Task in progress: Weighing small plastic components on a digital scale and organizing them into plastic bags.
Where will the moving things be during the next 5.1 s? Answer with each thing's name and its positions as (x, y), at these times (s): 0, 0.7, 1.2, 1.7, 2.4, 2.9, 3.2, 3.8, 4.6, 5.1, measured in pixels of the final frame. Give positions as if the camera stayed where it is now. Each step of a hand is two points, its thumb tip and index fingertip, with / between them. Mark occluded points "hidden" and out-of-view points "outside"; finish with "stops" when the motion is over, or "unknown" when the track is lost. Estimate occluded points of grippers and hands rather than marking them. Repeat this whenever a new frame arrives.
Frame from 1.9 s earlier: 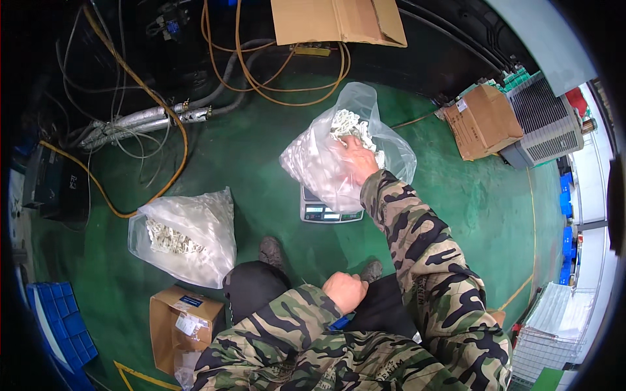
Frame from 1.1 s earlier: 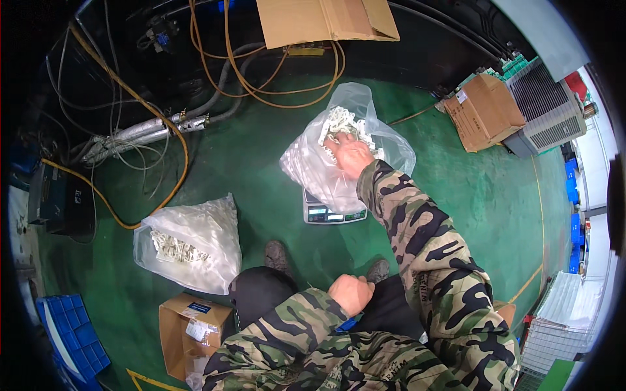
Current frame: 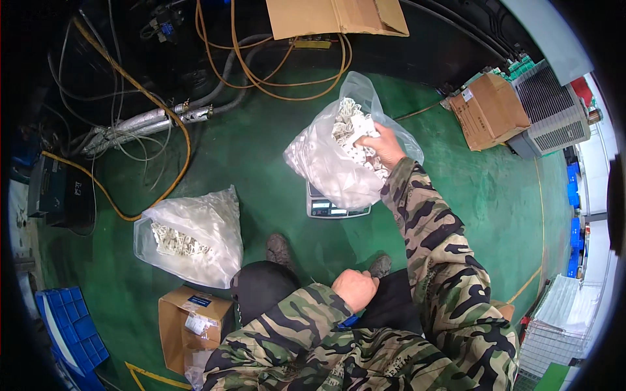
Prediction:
handful of white plastic parts: (362, 129) (450, 166) (499, 309) (473, 350) outside outside hidden hidden hidden hidden
left hand: (370, 290)/(367, 286) (373, 287)/(371, 282) (365, 306)/(366, 297) (342, 313)/(344, 299) (347, 216)/(348, 199) (343, 212)/(342, 194) (344, 216)/(342, 197) (338, 232)/(332, 213) (353, 225)/(346, 210) (375, 238)/(369, 222)
right hand: (360, 141)/(359, 129) (460, 174)/(449, 147) (504, 320)/(511, 293) (473, 362)/(476, 343) outside outside (382, 388)/(378, 386) (403, 380)/(398, 379) (497, 246)/(493, 244) (392, 140)/(395, 134)

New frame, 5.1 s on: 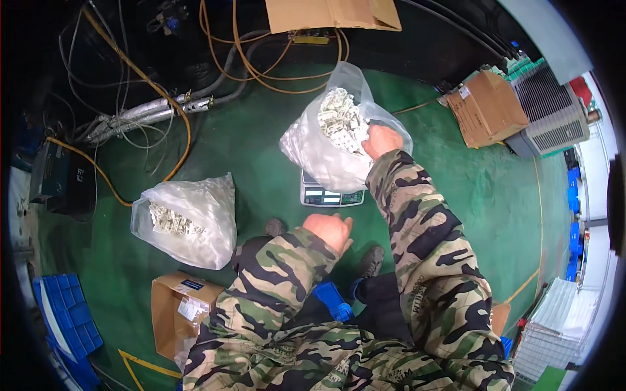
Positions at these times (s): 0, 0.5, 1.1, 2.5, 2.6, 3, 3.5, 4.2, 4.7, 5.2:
large clear bag of white plastic parts: (340, 135) (340, 135) (340, 135) (340, 135) (340, 135) (340, 135) (340, 135) (327, 129) (227, 133) (227, 160)
single white slotted plastic part: hidden (380, 137) (443, 240) hidden hidden hidden hidden hidden hidden hidden
left hand: (348, 243)/(342, 226) (341, 232)/(334, 219) (272, 167)/(273, 174) (244, 158)/(249, 161) (246, 155)/(251, 159) (295, 175)/(293, 179) (308, 121)/(272, 118) (261, 102)/(264, 120) (159, 103)/(168, 111) (180, 166)/(179, 175)
right hand: (368, 143)/(373, 137) (376, 144)/(382, 133) (441, 244)/(439, 241) (445, 342)/(440, 343) (427, 368)/(422, 369) outside (477, 272)/(470, 270) (385, 120)/(382, 127) (272, 100)/(274, 114) (264, 203)/(269, 214)

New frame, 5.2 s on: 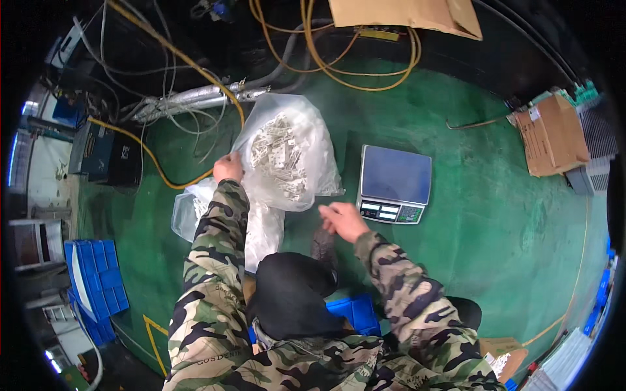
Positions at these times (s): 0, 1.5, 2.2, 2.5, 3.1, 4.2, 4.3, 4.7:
large clear bag of white plastic parts: (286, 153) (277, 127) stops
large clear bag of white plastic parts: (450, 358) (450, 358) (450, 354) (440, 351) (421, 353) (479, 298) (492, 272) (453, 141)
left hand: (236, 155)/(233, 163) (489, 328)/(487, 324) (440, 362)/(443, 357) (438, 363)/(443, 350) (423, 338)/(420, 336) (493, 264)/(481, 265) (494, 234)/(483, 240) (417, 88)/(410, 108)
right hand: (322, 210)/(324, 220) (420, 356)/(414, 356) (415, 359)/(411, 357) (405, 339)/(400, 339) (389, 366)/(380, 364) (504, 328)/(493, 334) (521, 306)/(508, 318) (521, 154)/(518, 168)

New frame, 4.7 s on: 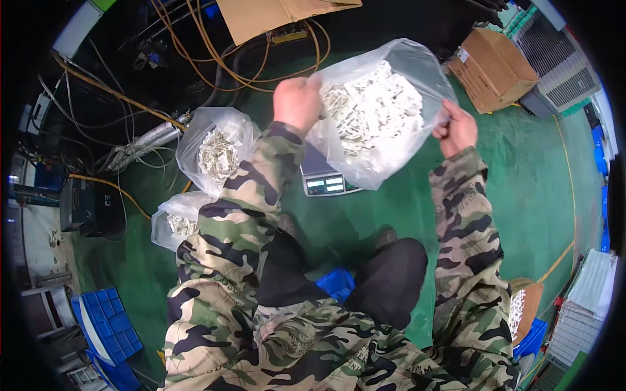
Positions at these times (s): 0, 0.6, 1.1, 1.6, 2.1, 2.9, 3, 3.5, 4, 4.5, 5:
large clear bag of white plastic parts: (375, 112) (326, 115) (331, 124) (327, 123) (327, 123) (327, 123) (327, 123) (330, 121) (322, 119) stops
left hand: (318, 78)/(320, 97) (268, 92)/(273, 106) (275, 105)/(275, 113) (237, 172)/(238, 175) (234, 171)/(236, 171) (253, 162)/(256, 166) (262, 158)/(265, 162) (270, 145)/(275, 150) (260, 145)/(265, 152) (267, 145)/(272, 151) (271, 144)/(276, 153)
right hand: (446, 100)/(447, 113) (383, 90)/(387, 103) (402, 101)/(396, 110) (430, 169)/(422, 176) (467, 194)/(459, 196) (452, 182)/(444, 184) (435, 159)/(431, 159) (310, 147)/(313, 108) (313, 142)/(315, 101) (311, 138)/(313, 102) (309, 135)/(319, 103)

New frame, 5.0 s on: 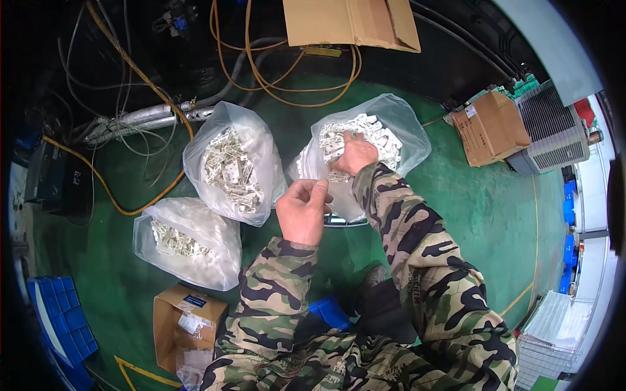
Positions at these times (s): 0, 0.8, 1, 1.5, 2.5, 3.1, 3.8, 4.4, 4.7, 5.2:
large clear bag of white plastic parts: (360, 152) (358, 155) (360, 155) (364, 170) (336, 129) (337, 135) (339, 144) stops
small clear bag of white plastic parts: hidden hidden hidden outside outside outside (385, 383) (413, 320) (416, 303) (421, 296)
handful of white plastic parts: hidden (376, 139) (388, 140) (487, 340) hidden hidden hidden hidden hidden hidden
left hand: (323, 181)/(323, 190) (324, 178)/(324, 189) (329, 178)/(331, 187) (368, 201)/(365, 205) (322, 162)/(313, 158) (333, 178)/(322, 173) (334, 198)/(324, 197) (322, 215)/(314, 216) (408, 265)/(396, 249) (396, 279)/(388, 274)
right hand: (334, 166)/(350, 134) (369, 142)/(366, 134) (382, 139)/(376, 131) (484, 342)/(496, 316) outside outside (392, 389)/(389, 387) (392, 285)/(387, 285) (375, 282)/(368, 282) (425, 306)/(417, 313)

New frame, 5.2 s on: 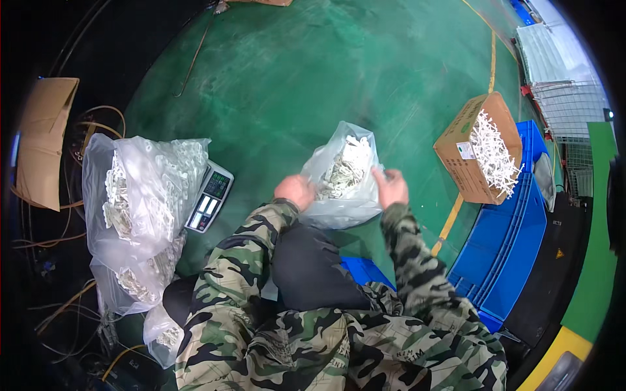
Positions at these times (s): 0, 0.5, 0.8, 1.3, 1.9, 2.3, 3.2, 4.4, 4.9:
small clear bag of white plastic parts: (342, 178) (345, 160) (345, 168) (343, 163) (336, 174) (317, 169) (126, 306) stops
left hand: (313, 185)/(305, 187) (295, 147)/(294, 160) (286, 147)/(285, 160) (301, 152)/(295, 168) (302, 172)/(294, 176) (260, 210)/(256, 212) (232, 245)/(233, 239) (193, 253)/(194, 252) (178, 239)/(166, 233)
right hand: (373, 169)/(380, 179) (406, 166)/(399, 173) (406, 171)/(400, 176) (345, 178)/(360, 172) (377, 232)/(376, 215) (329, 190)/(343, 170) (118, 194)/(108, 160) (137, 213)/(130, 170) (138, 202)/(133, 165)

